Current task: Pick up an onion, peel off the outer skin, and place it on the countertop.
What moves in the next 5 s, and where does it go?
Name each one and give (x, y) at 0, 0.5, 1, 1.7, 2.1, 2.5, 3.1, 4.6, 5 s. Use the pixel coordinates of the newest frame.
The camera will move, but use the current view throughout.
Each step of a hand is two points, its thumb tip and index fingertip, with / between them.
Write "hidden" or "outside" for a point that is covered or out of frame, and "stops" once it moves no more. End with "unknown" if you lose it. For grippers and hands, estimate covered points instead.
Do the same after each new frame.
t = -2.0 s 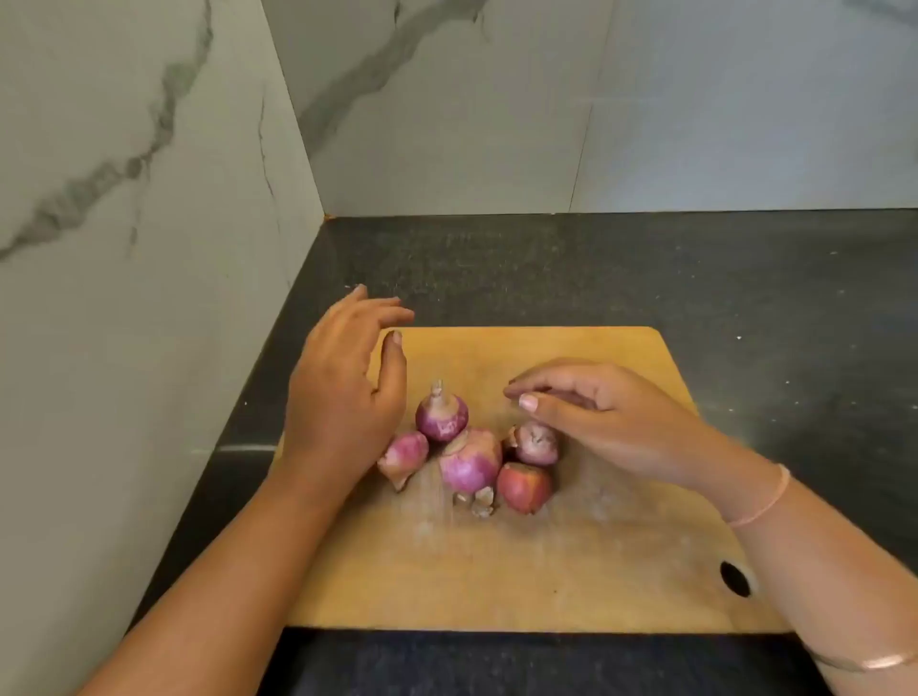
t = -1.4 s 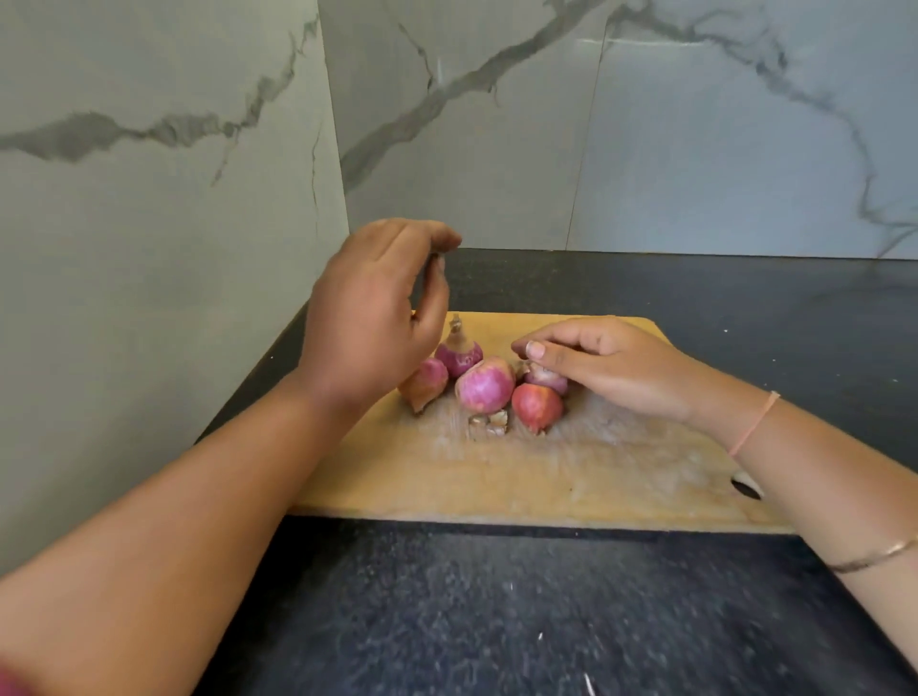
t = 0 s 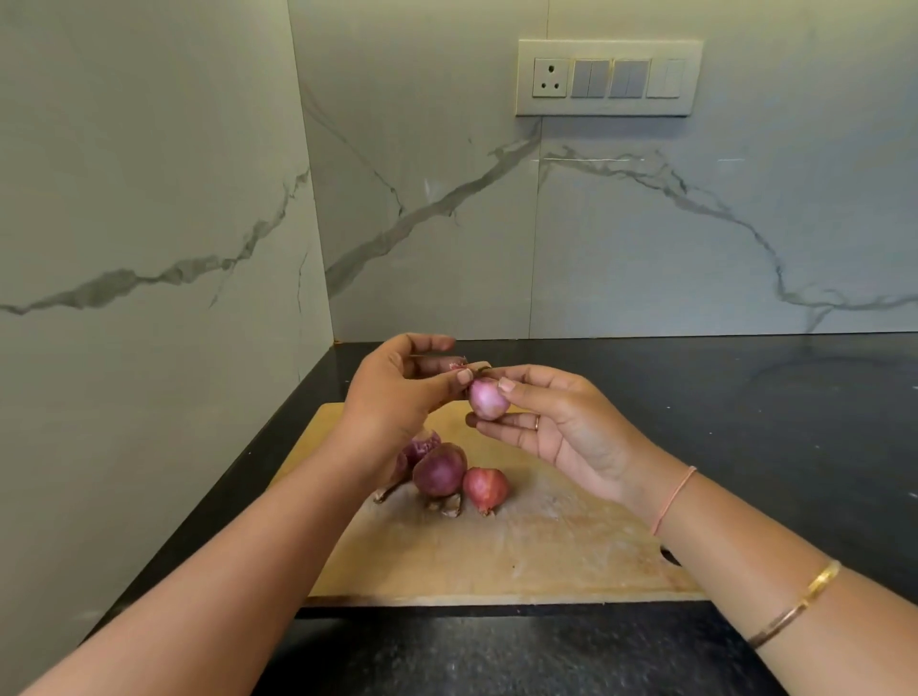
small pink-purple onion: (488, 397) (503, 385) (489, 384) (496, 386) (491, 397) (491, 383) stops
left hand: (469, 374)/(459, 342) (458, 388)/(466, 380) (475, 361)/(487, 362) (472, 372)/(480, 381) (469, 382)/(474, 387) (470, 362)/(482, 361) (475, 379)/(472, 383) (458, 345)/(475, 360) (507, 408)/(498, 361)
right hand: (492, 390)/(477, 383) (503, 379)/(493, 373) (486, 371)/(471, 368) (457, 400)/(482, 340) (455, 417)/(470, 353) (473, 401)/(480, 366) (464, 409)/(470, 377) (470, 403)/(469, 369) (501, 359)/(469, 383)

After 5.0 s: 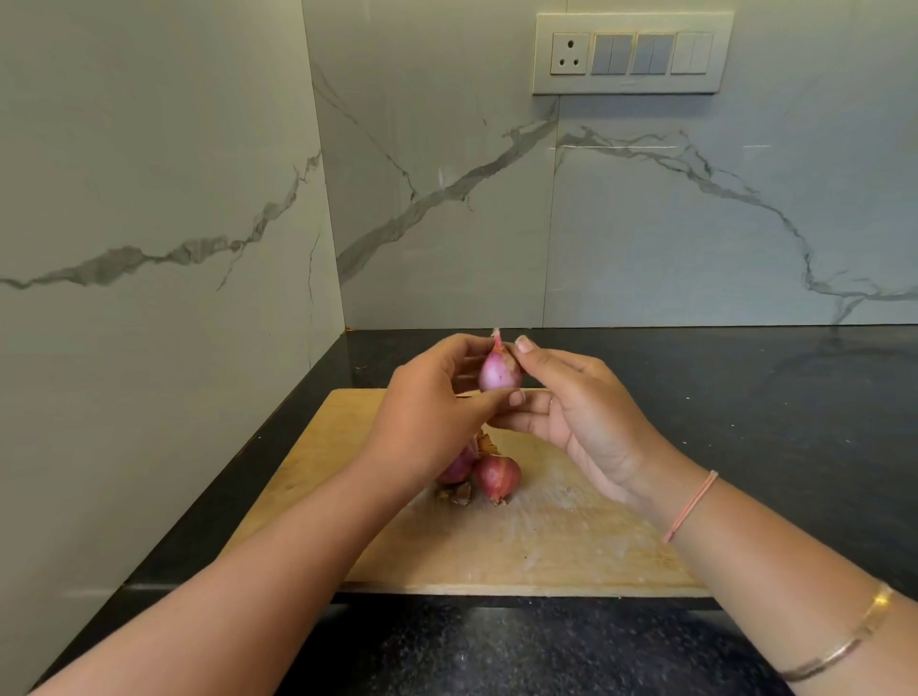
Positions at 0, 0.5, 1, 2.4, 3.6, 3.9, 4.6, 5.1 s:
small pink-purple onion: (499, 372) (482, 369) (490, 374) (484, 373) (483, 345) (486, 354) stops
left hand: (520, 395)/(512, 345) (511, 388)/(493, 355) (523, 403)/(500, 368) (505, 390)/(487, 362) (488, 365)/(490, 329) (467, 340)/(480, 334) (458, 354)/(467, 356) (462, 347)/(468, 354)
right hand: (514, 343)/(481, 368) (498, 320)/(493, 345) (506, 331)/(500, 348) (504, 359)/(514, 355) (479, 363)/(486, 331) (463, 379)/(480, 335) (459, 387)/(476, 358) (465, 385)/(471, 350)

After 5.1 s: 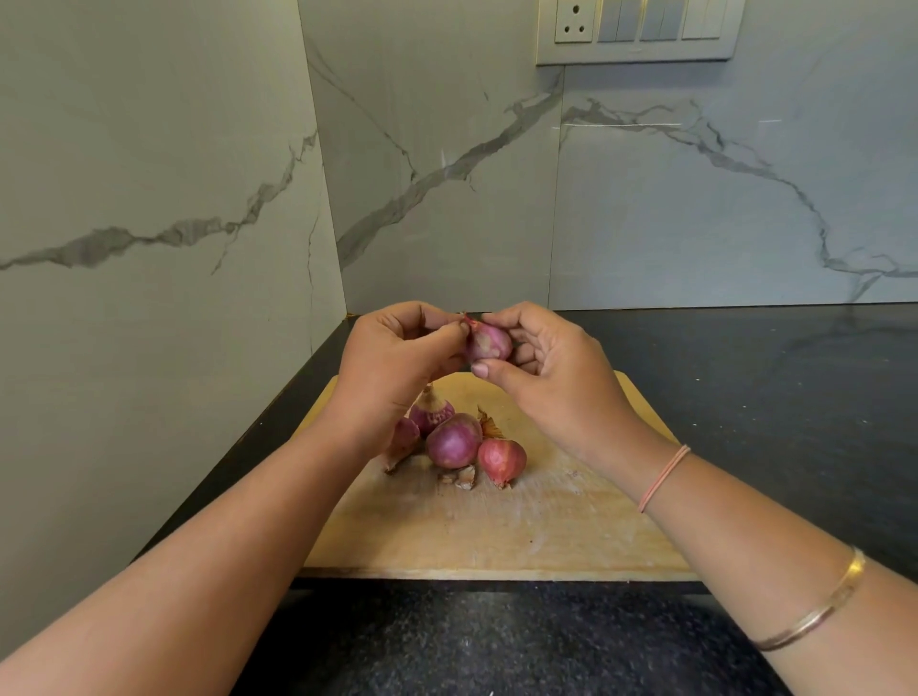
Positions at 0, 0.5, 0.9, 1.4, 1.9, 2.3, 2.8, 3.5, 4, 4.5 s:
left hand: (464, 329)/(470, 335) (456, 340)/(462, 344) (456, 323)/(464, 329) (481, 328)/(485, 324) (459, 322)/(468, 327) (453, 320)/(460, 327) (482, 338)/(480, 343) (469, 341)/(467, 350) (461, 335)/(460, 338) (456, 328)/(452, 336)
right hand: (467, 368)/(473, 331) (469, 370)/(467, 333) (478, 355)/(465, 318) (469, 369)/(470, 316) (483, 355)/(473, 330) (492, 345)/(467, 334) (475, 370)/(477, 324) (480, 360)/(486, 326) (500, 346)/(481, 333) (490, 354)/(486, 338)

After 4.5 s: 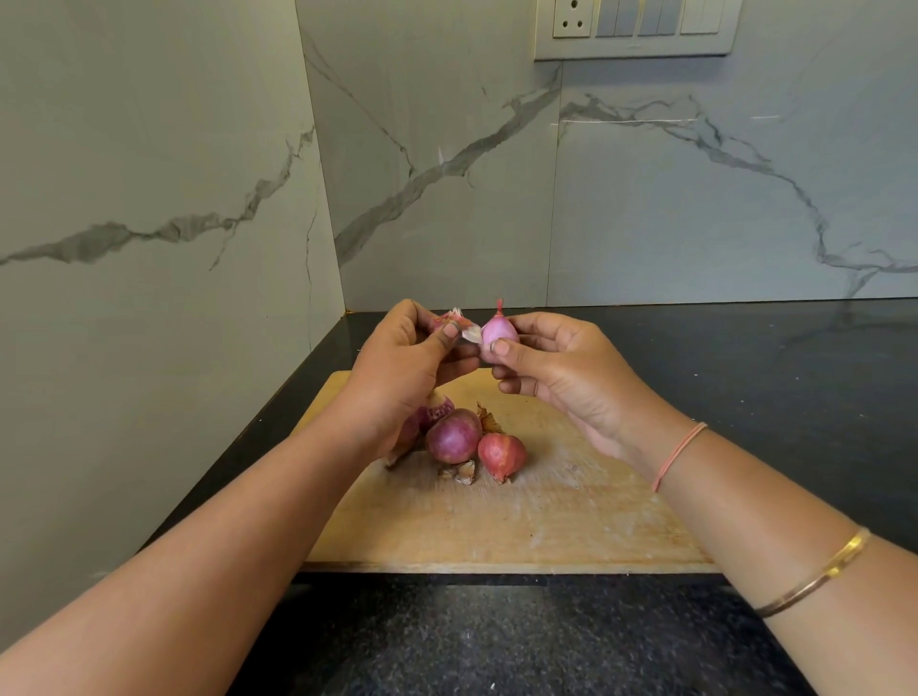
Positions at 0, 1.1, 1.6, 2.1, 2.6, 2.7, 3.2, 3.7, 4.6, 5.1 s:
left hand: (456, 324)/(452, 331) (482, 335)/(488, 336) (474, 345)/(476, 354) (463, 339)/(470, 350) (450, 332)/(453, 344) (444, 328)/(449, 336) (486, 340)/(487, 329) (452, 333)/(468, 321) (467, 319)/(474, 334) (475, 346)/(485, 329)
right hand: (490, 349)/(485, 333) (487, 370)/(479, 329) (472, 380)/(466, 332) (492, 355)/(475, 316) (482, 359)/(473, 321) (489, 357)/(471, 319) (482, 362)/(473, 320) (493, 360)/(474, 334) (489, 359)/(490, 333) (489, 360)/(491, 332)

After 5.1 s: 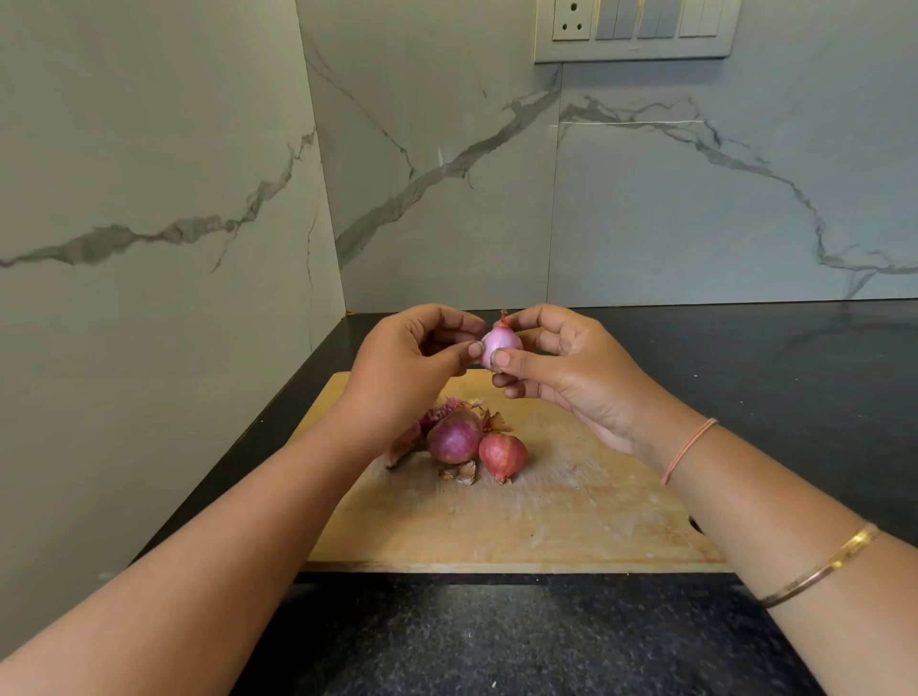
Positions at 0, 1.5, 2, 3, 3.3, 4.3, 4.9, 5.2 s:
small pink-purple onion: (501, 347) (518, 344) (517, 351) (521, 342) (502, 355) (496, 341) (478, 340) (479, 342)
left hand: (476, 347)/(486, 330) (472, 359)/(493, 339) (473, 359)/(491, 344) (483, 341)/(484, 331) (482, 330)/(489, 329) (466, 310)/(488, 317) (503, 354)/(490, 318) (505, 349)/(485, 328)
right hand: (489, 361)/(492, 333) (510, 334)/(498, 327) (511, 339)/(505, 319) (524, 336)/(497, 317) (499, 346)/(472, 333) (494, 337)/(468, 329) (512, 324)/(490, 322) (505, 327)/(497, 332)

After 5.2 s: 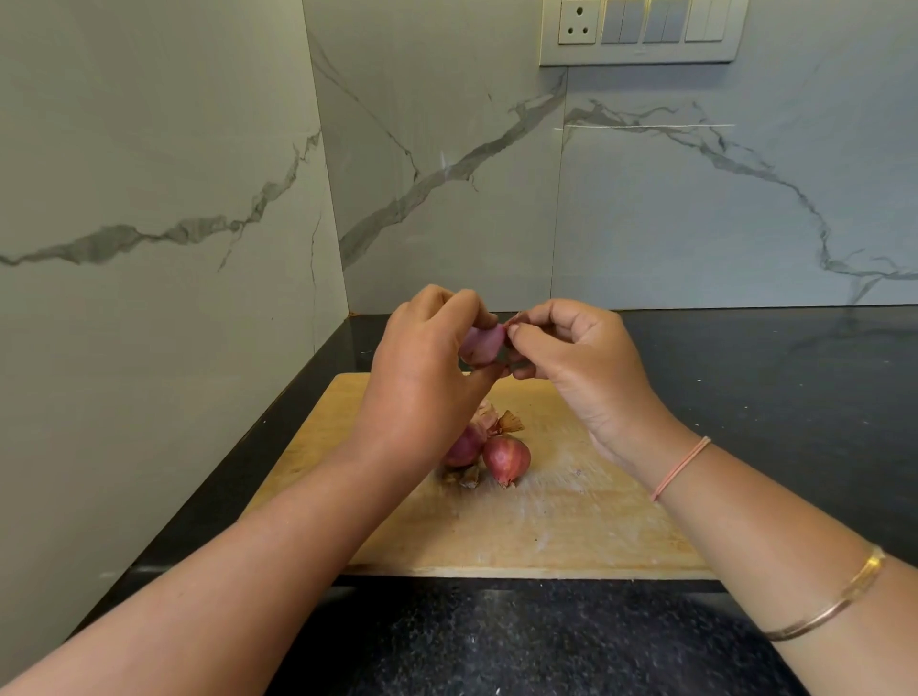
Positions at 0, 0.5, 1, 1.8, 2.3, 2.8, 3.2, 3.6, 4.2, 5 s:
small pink-purple onion: (483, 344) (504, 356) (496, 353) (504, 336) (497, 342) (497, 340) (498, 341) (502, 340) (494, 348) (501, 329)
left hand: (510, 352)/(490, 331) (495, 355)/(496, 351) (524, 375)/(503, 344) (487, 325)/(498, 326) (469, 330)/(473, 331) (467, 337)/(472, 337) (474, 335)/(473, 341) (469, 330)/(478, 333) (473, 340)/(476, 341) (469, 325)/(476, 328)
right hand: (510, 330)/(502, 335) (504, 342)/(506, 352) (520, 349)/(524, 353) (478, 347)/(495, 323) (477, 368)/(482, 330) (476, 355)/(479, 325) (481, 358)/(472, 325) (493, 345)/(485, 320) (474, 368)/(485, 335) (486, 342)/(488, 318)

